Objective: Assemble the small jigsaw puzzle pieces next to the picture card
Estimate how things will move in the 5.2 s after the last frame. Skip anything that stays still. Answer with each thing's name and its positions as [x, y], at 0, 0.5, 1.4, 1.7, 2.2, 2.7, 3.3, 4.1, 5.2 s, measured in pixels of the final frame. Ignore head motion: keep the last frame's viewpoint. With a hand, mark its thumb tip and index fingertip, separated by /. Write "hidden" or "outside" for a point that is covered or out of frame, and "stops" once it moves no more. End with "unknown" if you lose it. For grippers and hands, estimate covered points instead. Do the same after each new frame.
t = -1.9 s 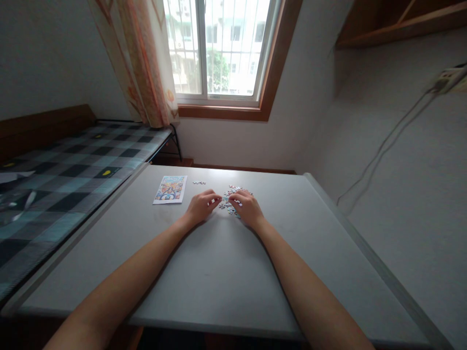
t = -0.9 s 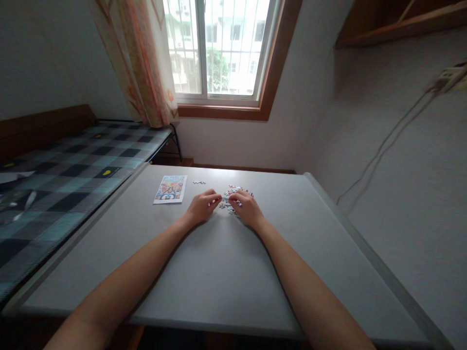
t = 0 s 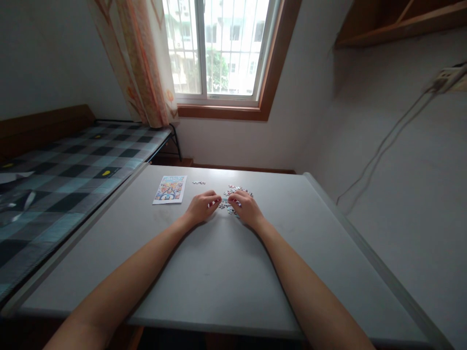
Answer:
small jigsaw piece: hidden hidden [224, 200] [224, 200] [223, 199] [212, 196] [212, 190] [211, 184] [211, 183]
left hand: [219, 202]/[221, 205] [220, 201]/[221, 203] [223, 204]/[223, 201] [222, 203]/[223, 201] [222, 203]/[225, 199] [211, 195]/[212, 194] [221, 205]/[214, 201] [222, 193]/[212, 184] [221, 194]/[210, 183]

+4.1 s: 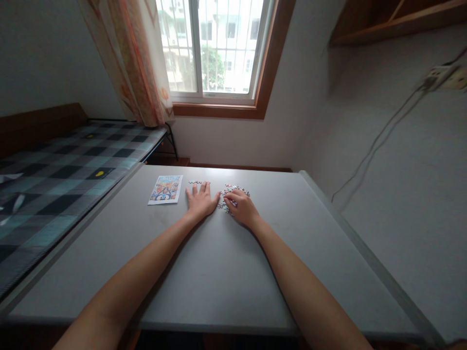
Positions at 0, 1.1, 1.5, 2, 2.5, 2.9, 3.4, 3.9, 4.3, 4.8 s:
right hand: [225, 199]/[223, 202] [227, 200]/[223, 202] [227, 200]/[223, 201] [227, 200]/[222, 201] [227, 200]/[223, 201] [227, 200]/[223, 201] [227, 199]/[223, 202] [226, 199]/[223, 201] [240, 191]/[237, 192] [234, 199]/[233, 199]

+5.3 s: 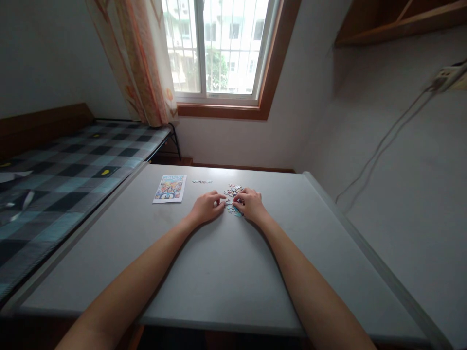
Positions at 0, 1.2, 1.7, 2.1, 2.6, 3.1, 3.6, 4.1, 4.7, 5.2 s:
right hand: [233, 203]/[234, 203] [234, 202]/[232, 200] [230, 198]/[228, 196] [230, 198]/[229, 200] [230, 197]/[229, 201] [230, 197]/[229, 200] [231, 195]/[229, 197] stops

